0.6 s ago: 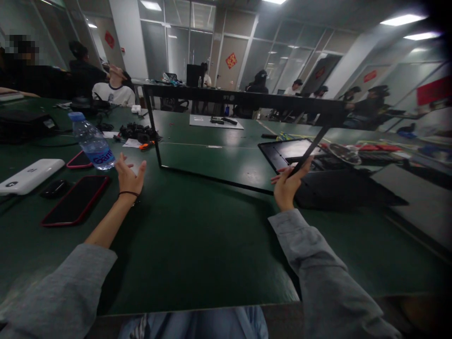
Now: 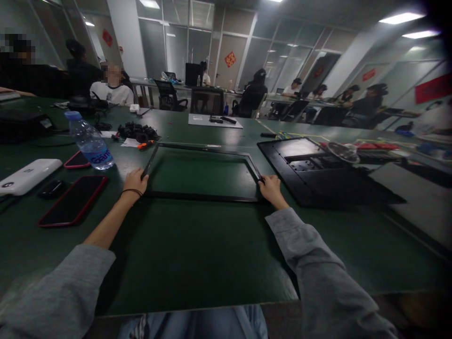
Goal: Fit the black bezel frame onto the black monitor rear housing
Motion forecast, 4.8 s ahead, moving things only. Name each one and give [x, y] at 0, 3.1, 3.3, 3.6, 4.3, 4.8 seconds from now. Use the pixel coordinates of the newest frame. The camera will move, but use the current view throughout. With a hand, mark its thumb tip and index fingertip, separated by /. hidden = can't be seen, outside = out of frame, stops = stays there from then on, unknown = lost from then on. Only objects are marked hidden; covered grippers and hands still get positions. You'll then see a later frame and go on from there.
black bezel frame: [203, 173] [215, 134] [221, 136] [215, 152] [215, 160] [211, 167]
black monitor rear housing: [320, 171] hidden [236, 159] [216, 163] [215, 164] [211, 168]
left hand: [147, 176]/[148, 172] [160, 170]/[155, 168] [161, 170]/[156, 167] [168, 177]/[162, 171] [169, 180]/[166, 180] [158, 172]/[151, 169]

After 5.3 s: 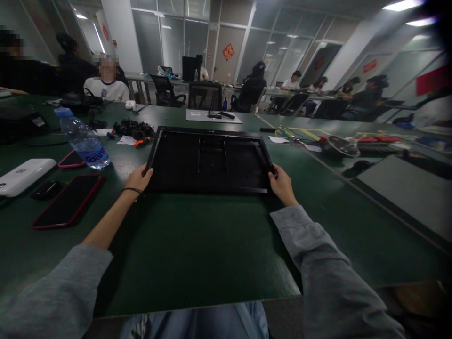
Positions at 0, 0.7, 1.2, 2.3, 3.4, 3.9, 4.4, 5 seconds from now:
black bezel frame: [210, 160] [204, 162] [204, 163] [205, 163] [205, 163] [203, 164] [213, 160] [299, 158]
black monitor rear housing: [210, 163] [205, 164] [205, 163] [205, 163] [206, 164] [204, 165] [213, 161] [299, 159]
left hand: [152, 169]/[152, 166] [148, 171]/[144, 168] [150, 166]/[141, 154] [164, 178]/[164, 167] [149, 171]/[149, 164] unknown
right hand: [270, 173]/[269, 164] [265, 174]/[265, 164] [265, 166]/[272, 154] [240, 175]/[236, 169] [265, 171]/[272, 163] [261, 173]/[261, 166] [267, 171]/[269, 162] [322, 187]/[340, 187]

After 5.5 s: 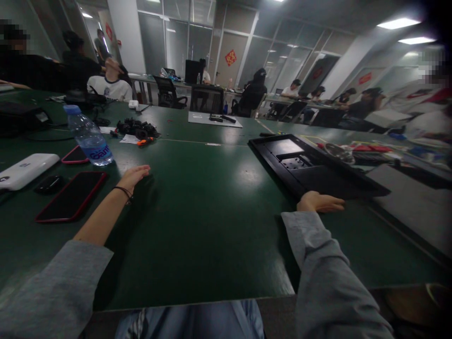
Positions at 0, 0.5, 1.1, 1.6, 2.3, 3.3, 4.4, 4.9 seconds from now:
black bezel frame: hidden hidden [240, 128] [210, 153] [205, 174] [208, 156] [209, 165] [218, 130]
left hand: [150, 170]/[150, 169] [151, 172]/[151, 169] [145, 161]/[140, 160] [149, 168]/[145, 161] [150, 174]/[149, 170] [148, 169]/[146, 162] [170, 182]/[166, 178] [164, 166]/[159, 166]

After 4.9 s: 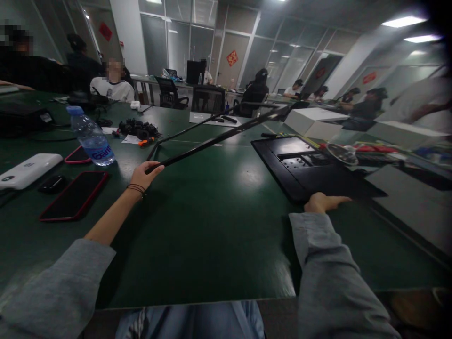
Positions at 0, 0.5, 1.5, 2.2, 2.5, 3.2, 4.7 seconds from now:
black bezel frame: [219, 130] [213, 119] [214, 154] [214, 162] [213, 163] [210, 157] [206, 164]
black monitor rear housing: [311, 169] [264, 157] [212, 165] stops
left hand: [165, 166]/[159, 166] [160, 162]/[155, 161] [175, 178]/[171, 174] [172, 177]/[166, 185] [160, 171]/[155, 164] [148, 168]/[144, 170] [149, 176]/[144, 175]
right hand: [318, 197]/[349, 198] [276, 179]/[296, 171] [271, 170]/[271, 167] [269, 179]/[269, 168] [269, 178]/[270, 170] [269, 177]/[270, 167] [265, 179]/[266, 170]

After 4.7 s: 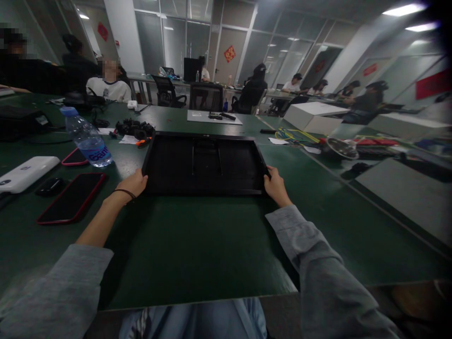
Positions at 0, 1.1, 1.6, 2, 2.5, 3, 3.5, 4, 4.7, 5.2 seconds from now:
left hand: [147, 176]/[142, 176] [148, 172]/[139, 163] [164, 180]/[166, 168] [163, 179]/[165, 168] [161, 180]/[165, 168] [161, 180]/[165, 168] [147, 169]/[143, 159] [146, 171]/[141, 167] [145, 167]/[137, 161] [170, 179]/[170, 167]
right hand: [265, 176]/[265, 167] [266, 173]/[267, 164] [253, 175]/[254, 167] [257, 176]/[253, 168] [256, 176]/[254, 168] [256, 176]/[254, 168] [266, 173]/[271, 164] [262, 172]/[264, 169] [264, 170]/[266, 164] [245, 175]/[247, 160]

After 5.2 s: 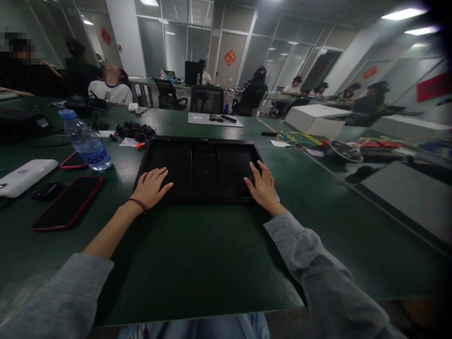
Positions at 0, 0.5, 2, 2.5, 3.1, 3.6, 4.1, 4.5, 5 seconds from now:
black bezel frame: [203, 169] [203, 170] hidden [328, 170] [272, 139] [219, 146] [205, 179] [205, 174] [206, 157]
black monitor rear housing: [204, 170] [204, 170] hidden [328, 171] stops
left hand: [170, 183]/[170, 171] [167, 181]/[170, 172] [144, 172]/[134, 165] [145, 172]/[135, 166] [145, 172]/[135, 166] [149, 168]/[135, 158] [148, 179]/[148, 174] [146, 175]/[144, 168] [144, 173]/[141, 162]
right hand: [247, 178]/[249, 163] [255, 175]/[255, 163] unknown

